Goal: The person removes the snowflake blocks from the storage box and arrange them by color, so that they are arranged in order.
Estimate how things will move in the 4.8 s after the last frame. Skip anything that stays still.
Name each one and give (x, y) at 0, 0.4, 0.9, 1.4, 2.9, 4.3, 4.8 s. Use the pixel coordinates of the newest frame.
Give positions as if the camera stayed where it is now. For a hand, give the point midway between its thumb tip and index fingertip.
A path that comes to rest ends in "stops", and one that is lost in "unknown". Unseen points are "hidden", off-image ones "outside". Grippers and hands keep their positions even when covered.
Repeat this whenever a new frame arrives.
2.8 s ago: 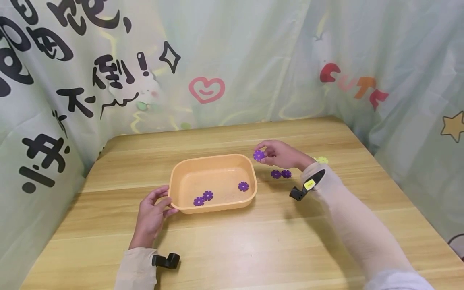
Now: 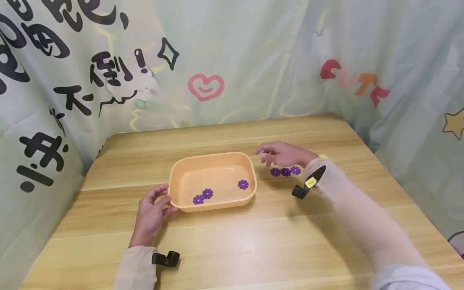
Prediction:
purple snowflake block: (243, 184) (243, 184) (243, 184) (224, 182) (215, 180) (250, 151) (274, 152)
right hand: (261, 156) (238, 162) (225, 178) (212, 174) (219, 182) (252, 152) (278, 153)

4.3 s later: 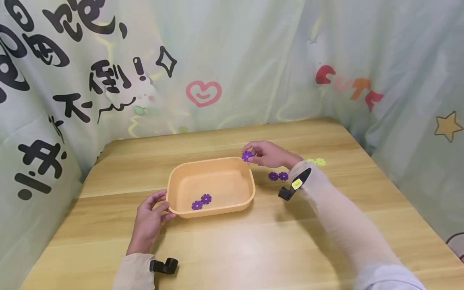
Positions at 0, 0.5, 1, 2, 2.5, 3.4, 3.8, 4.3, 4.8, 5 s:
purple snowflake block: (247, 155) (271, 156) (299, 164) (303, 172) stops
right hand: (249, 156) (275, 157) (304, 164) (307, 173) (307, 174) (278, 155) (251, 157) (217, 171) (203, 187) (204, 186)

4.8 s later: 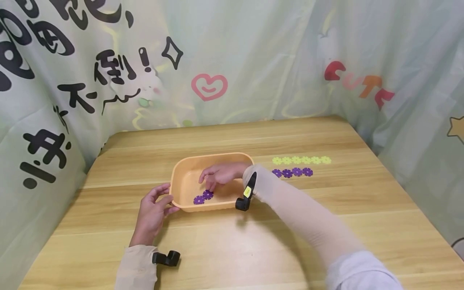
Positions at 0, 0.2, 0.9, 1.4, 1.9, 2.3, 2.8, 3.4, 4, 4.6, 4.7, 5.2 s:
purple snowflake block: (208, 194) (208, 192) (214, 185) (213, 185) (214, 183) (220, 172) (233, 162) (265, 155) (295, 161) (314, 166) (316, 166) (317, 170)
right hand: (207, 183) (208, 181) (217, 181) (218, 187) (220, 183) (220, 174) (233, 161) (268, 157) (299, 162) (319, 167) (320, 167) (321, 172)

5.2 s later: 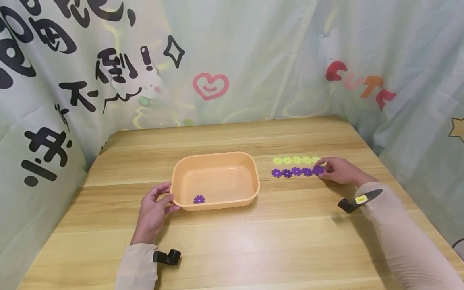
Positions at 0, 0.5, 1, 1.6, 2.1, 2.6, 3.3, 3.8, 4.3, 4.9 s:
purple snowflake block: (199, 199) (199, 199) (199, 199) (199, 199) (199, 199) (199, 199) (198, 200) (206, 191) (207, 184) (207, 184)
right hand: (322, 172) (322, 174) (311, 166) (275, 156) (245, 156) (219, 165) (195, 192) (202, 183) (211, 175) (210, 186)

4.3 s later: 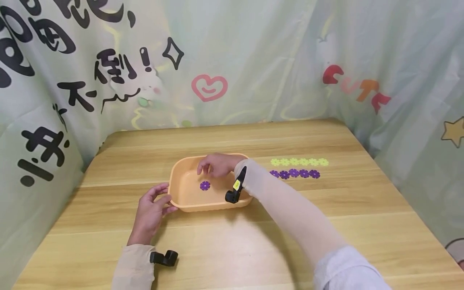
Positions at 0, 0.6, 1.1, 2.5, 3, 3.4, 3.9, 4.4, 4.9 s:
purple snowflake block: (205, 185) (205, 185) (205, 185) (215, 171) (236, 158) (262, 152) (297, 158) (322, 168) (325, 171)
right hand: (209, 175) (208, 187) (211, 188) (217, 173) (239, 160) (266, 153) (301, 159) (327, 168) (330, 173)

